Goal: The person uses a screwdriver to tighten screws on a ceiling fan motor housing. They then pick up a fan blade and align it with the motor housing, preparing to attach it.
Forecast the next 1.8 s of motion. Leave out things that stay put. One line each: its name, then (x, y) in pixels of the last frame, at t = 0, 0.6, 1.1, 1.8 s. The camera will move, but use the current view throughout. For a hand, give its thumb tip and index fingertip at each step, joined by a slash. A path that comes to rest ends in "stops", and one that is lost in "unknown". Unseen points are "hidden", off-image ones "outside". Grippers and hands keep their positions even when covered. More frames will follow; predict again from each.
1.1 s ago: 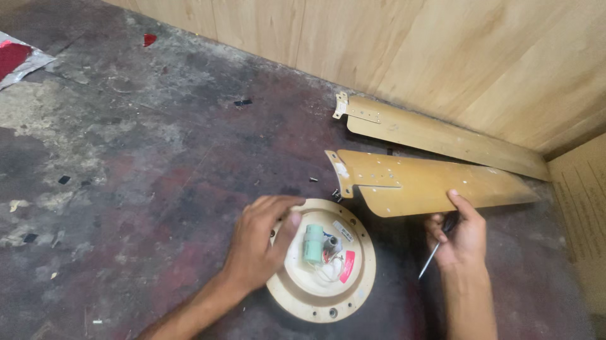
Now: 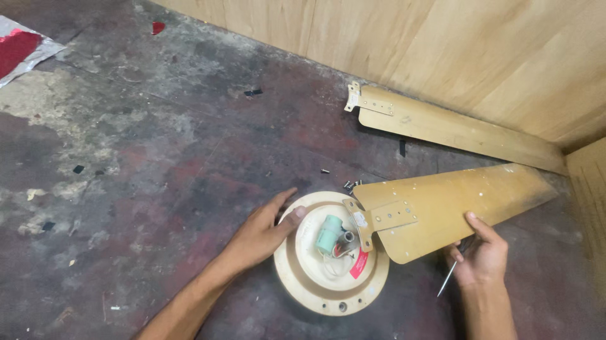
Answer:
round cream fan motor housing: (331, 253) (329, 253) (295, 258) (298, 257)
left hand: (302, 212)/(295, 188) (296, 215)/(306, 201) (274, 206)/(288, 197) (276, 204)/(281, 199)
right hand: (473, 215)/(463, 211) (472, 214)/(464, 212) (460, 217)/(454, 214) (447, 224)/(445, 226)

